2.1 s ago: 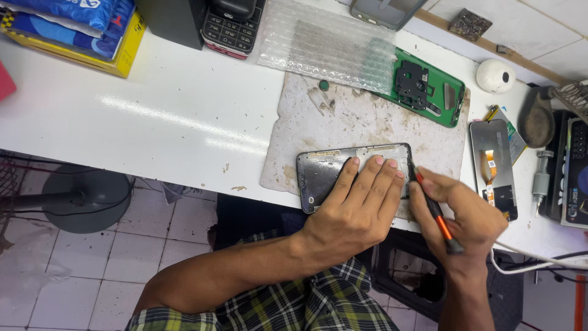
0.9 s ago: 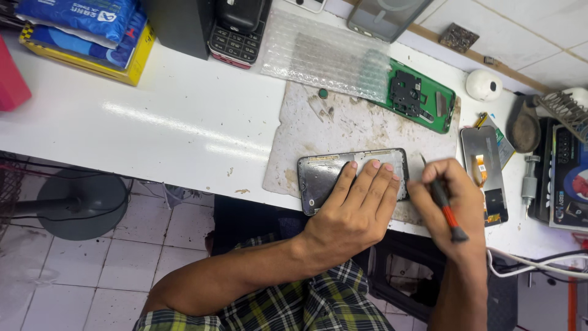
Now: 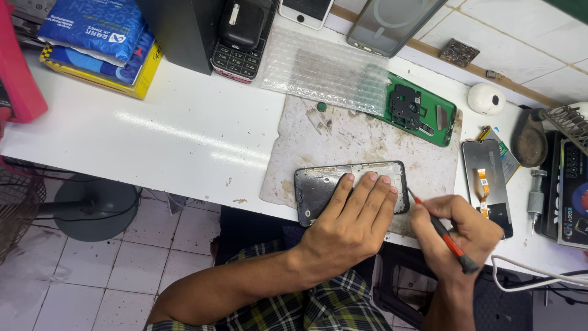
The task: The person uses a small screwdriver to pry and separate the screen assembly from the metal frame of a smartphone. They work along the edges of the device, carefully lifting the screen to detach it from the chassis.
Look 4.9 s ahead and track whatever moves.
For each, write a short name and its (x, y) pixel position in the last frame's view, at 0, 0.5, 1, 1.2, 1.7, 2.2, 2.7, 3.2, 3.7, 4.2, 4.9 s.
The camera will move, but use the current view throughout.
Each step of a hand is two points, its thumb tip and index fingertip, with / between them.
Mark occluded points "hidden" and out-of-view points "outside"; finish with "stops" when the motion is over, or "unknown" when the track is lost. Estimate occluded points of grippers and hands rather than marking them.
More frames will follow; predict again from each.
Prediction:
black and orange screwdriver: (442, 232) (426, 225) (435, 216) (433, 216) (436, 218) (434, 188) (462, 172) (460, 161) (456, 163) (459, 195) (429, 264)
right hand: (419, 203)/(424, 205) (413, 202)/(425, 207) (420, 189)/(429, 198) (418, 192)/(428, 193) (411, 194)/(422, 197) (405, 179)/(410, 176) (431, 156)/(434, 156) (428, 155)/(429, 158) (429, 155)/(431, 160) (432, 185)/(435, 188) (414, 225)/(422, 235)

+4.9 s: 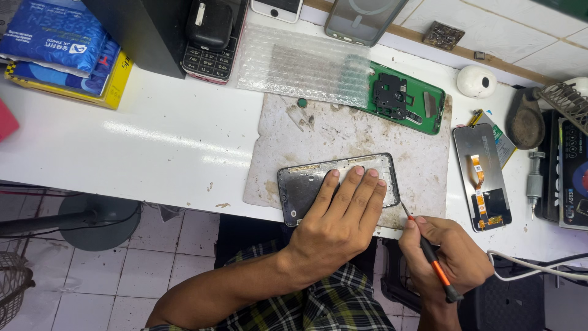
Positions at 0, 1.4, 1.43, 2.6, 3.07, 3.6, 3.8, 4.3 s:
black and orange screwdriver: (429, 254) (421, 249) (418, 236) (425, 231) (427, 236) (425, 241) (416, 246) (412, 260)
smartphone metal frame: (338, 188) (341, 186) (340, 185) (326, 181) (392, 224) (334, 161) (327, 168) (329, 167)
left hand: (373, 203)/(379, 184) (373, 205)/(379, 180) (372, 206)/(378, 181) (342, 189)/(330, 165) (386, 241)/(390, 205) (330, 193)/(295, 128) (305, 195)/(282, 178) (356, 220)/(362, 200)
right hand: (412, 215)/(421, 225) (404, 200)/(413, 214) (403, 199)/(413, 211) (410, 207)/(415, 202) (411, 204)/(413, 196) (406, 214)/(420, 205) (407, 222)/(414, 218) (390, 225)/(401, 228)

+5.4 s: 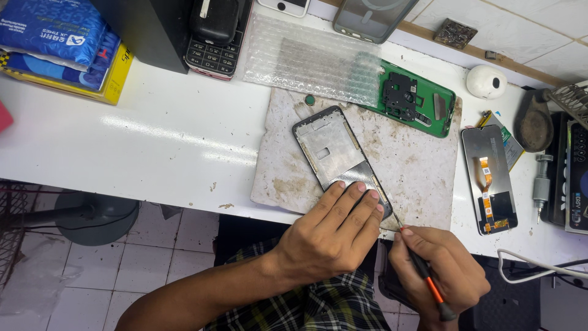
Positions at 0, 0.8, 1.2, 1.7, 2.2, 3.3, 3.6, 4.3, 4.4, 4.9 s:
black and orange screwdriver: (422, 268) (415, 253) (415, 256) (418, 247) (410, 227) (422, 237) (422, 240) (423, 237) (416, 224) (444, 212)
smartphone metal frame: (342, 168) (344, 169) (342, 169) (344, 168) (345, 168) (352, 167) stops
left hand: (376, 219)/(373, 206) (377, 216)/(375, 203) (377, 216)/(365, 212) (378, 216)/(366, 214) (380, 215)/(364, 216) (382, 214)/(366, 213) stops
right hand: (399, 230)/(409, 233) (390, 220)/(398, 219) (390, 218)/(397, 216) (395, 219)/(405, 220) (390, 206)/(400, 204) (396, 210)/(404, 206) (394, 207)/(402, 205) (395, 204)/(405, 202) (395, 201)/(402, 195) (403, 182)/(436, 182)

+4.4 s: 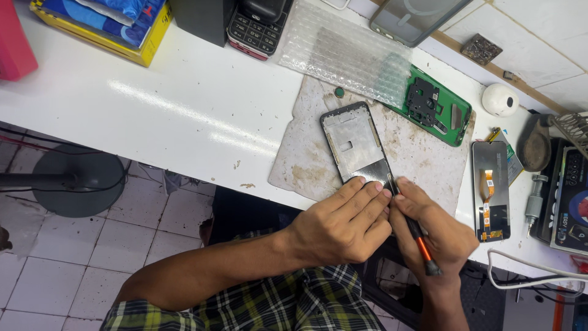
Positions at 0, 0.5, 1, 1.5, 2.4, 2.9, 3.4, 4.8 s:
black and orange screwdriver: (414, 228) (440, 220) (424, 177) (429, 184) (438, 259) (438, 267) (456, 281) (443, 279)
smartphone metal frame: (360, 166) (363, 167) (362, 166) (363, 161) (370, 194) stops
left hand: (386, 214)/(371, 213) (389, 215)/(373, 214) (389, 217)/(372, 216) (379, 220)/(378, 205) (388, 230)/(391, 213) stops
right hand: (396, 204)/(404, 200) (404, 188)/(436, 191) (397, 171)/(428, 175) (398, 164)/(429, 159) (424, 236)/(434, 229) (415, 233)/(426, 231) (428, 254)/(438, 252) (412, 252)/(419, 246)

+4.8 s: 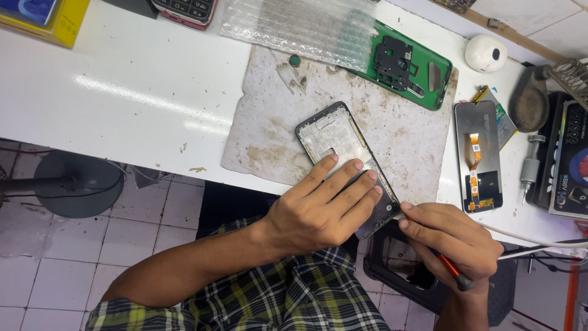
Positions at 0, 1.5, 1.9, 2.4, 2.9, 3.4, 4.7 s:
black and orange screwdriver: (434, 252) (482, 240) (427, 246) (440, 247) (429, 237) (432, 240) (437, 251)
left hand: (372, 205)/(373, 191) (376, 199)/(357, 199) (374, 200)/(356, 201) (376, 199)/(356, 201) (376, 199)/(357, 199) (377, 198)/(358, 201) (381, 197)/(355, 202)
right hand: (401, 227)/(408, 220) (527, 241)/(464, 227) (409, 222)/(419, 219) (416, 216)/(425, 213) (414, 218)/(423, 214) (421, 221)/(431, 219) (419, 197)/(423, 215)

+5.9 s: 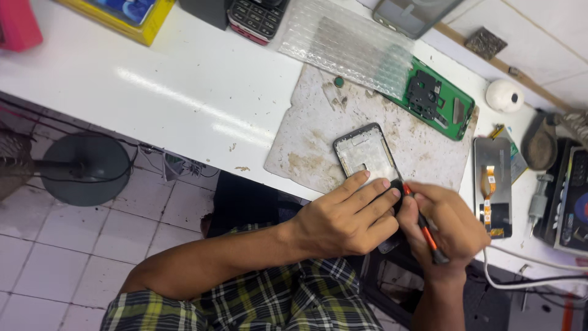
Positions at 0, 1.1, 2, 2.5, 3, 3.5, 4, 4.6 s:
black and orange screwdriver: (420, 218) (441, 192) (417, 227) (414, 227) (427, 231) (428, 245) (420, 206) (438, 216)
right hand: (412, 202)/(423, 214) (406, 175)/(441, 179) (413, 225)/(415, 213) (413, 229)/(415, 216) (412, 212)/(413, 202) (410, 215)/(414, 207) (409, 203)/(414, 193) (429, 202)/(432, 197)

